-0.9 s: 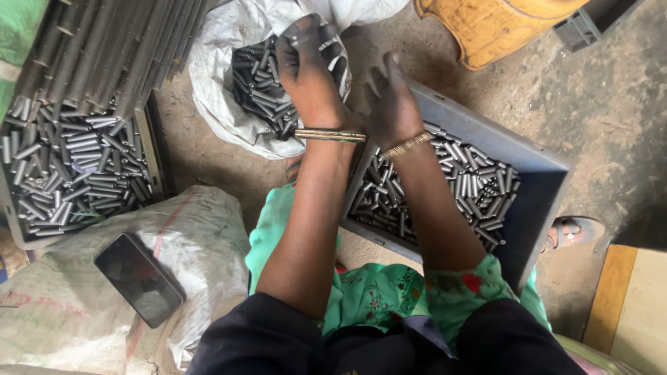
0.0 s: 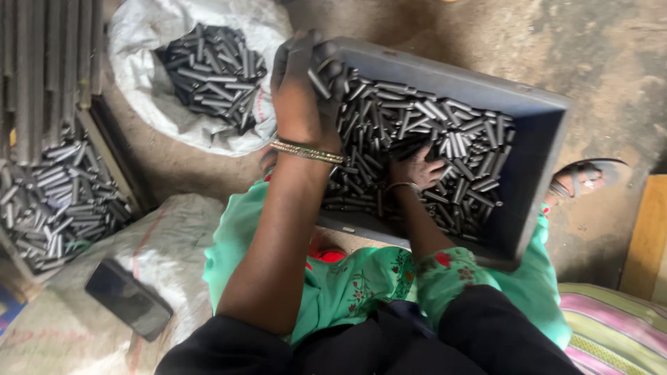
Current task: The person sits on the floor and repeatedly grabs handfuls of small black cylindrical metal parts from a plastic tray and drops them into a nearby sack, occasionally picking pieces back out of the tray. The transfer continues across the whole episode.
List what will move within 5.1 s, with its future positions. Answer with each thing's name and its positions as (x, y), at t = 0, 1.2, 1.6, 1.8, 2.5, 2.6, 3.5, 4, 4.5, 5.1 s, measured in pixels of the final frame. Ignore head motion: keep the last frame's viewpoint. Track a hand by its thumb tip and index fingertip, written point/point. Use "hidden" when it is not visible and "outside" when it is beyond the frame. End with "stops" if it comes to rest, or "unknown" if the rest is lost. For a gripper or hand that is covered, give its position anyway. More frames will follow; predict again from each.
handful of dark metal cylinders: (325, 71) (321, 58) hidden hidden hidden hidden hidden hidden hidden hidden
handful of dark metal cylinders: hidden hidden hidden hidden hidden hidden (387, 126) (260, 29) hidden hidden
handful of dark metal cylinders: hidden hidden hidden hidden hidden hidden (457, 178) (401, 84) hidden hidden
left hand: (305, 36)/(313, 38) (302, 8)/(302, 7) outside outside (363, 191)/(366, 166) (360, 190)/(365, 166) (395, 127)/(386, 125) (273, 26)/(267, 21) outside (83, 23)/(73, 11)
right hand: (390, 155)/(432, 140) (491, 122)/(457, 122) outside (407, 50)/(390, 42) (371, 194)/(390, 157) (370, 196)/(387, 158) (449, 177)/(452, 173) (375, 95)/(382, 64) (401, 147)/(411, 123) (395, 154)/(397, 139)

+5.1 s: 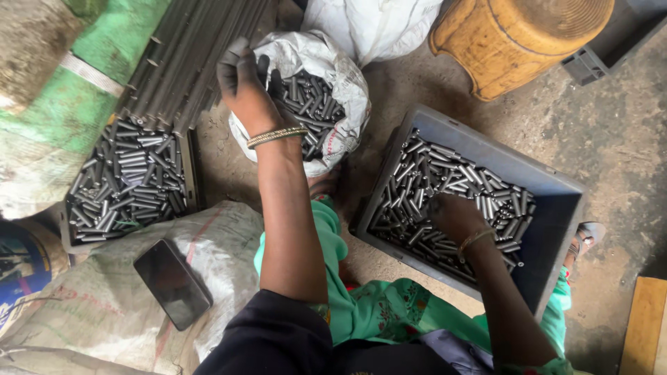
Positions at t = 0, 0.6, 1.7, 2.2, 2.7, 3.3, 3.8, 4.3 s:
left hand: (245, 56)/(240, 47) (378, 104)/(373, 87) (401, 239)/(397, 216) (381, 219)/(379, 193) (412, 237)/(412, 211) (421, 130)/(411, 124) (307, 155)/(319, 173) (306, 162)/(303, 182)
right hand: (429, 210)/(431, 198) (442, 274)/(445, 261) (417, 254)/(423, 243) unknown

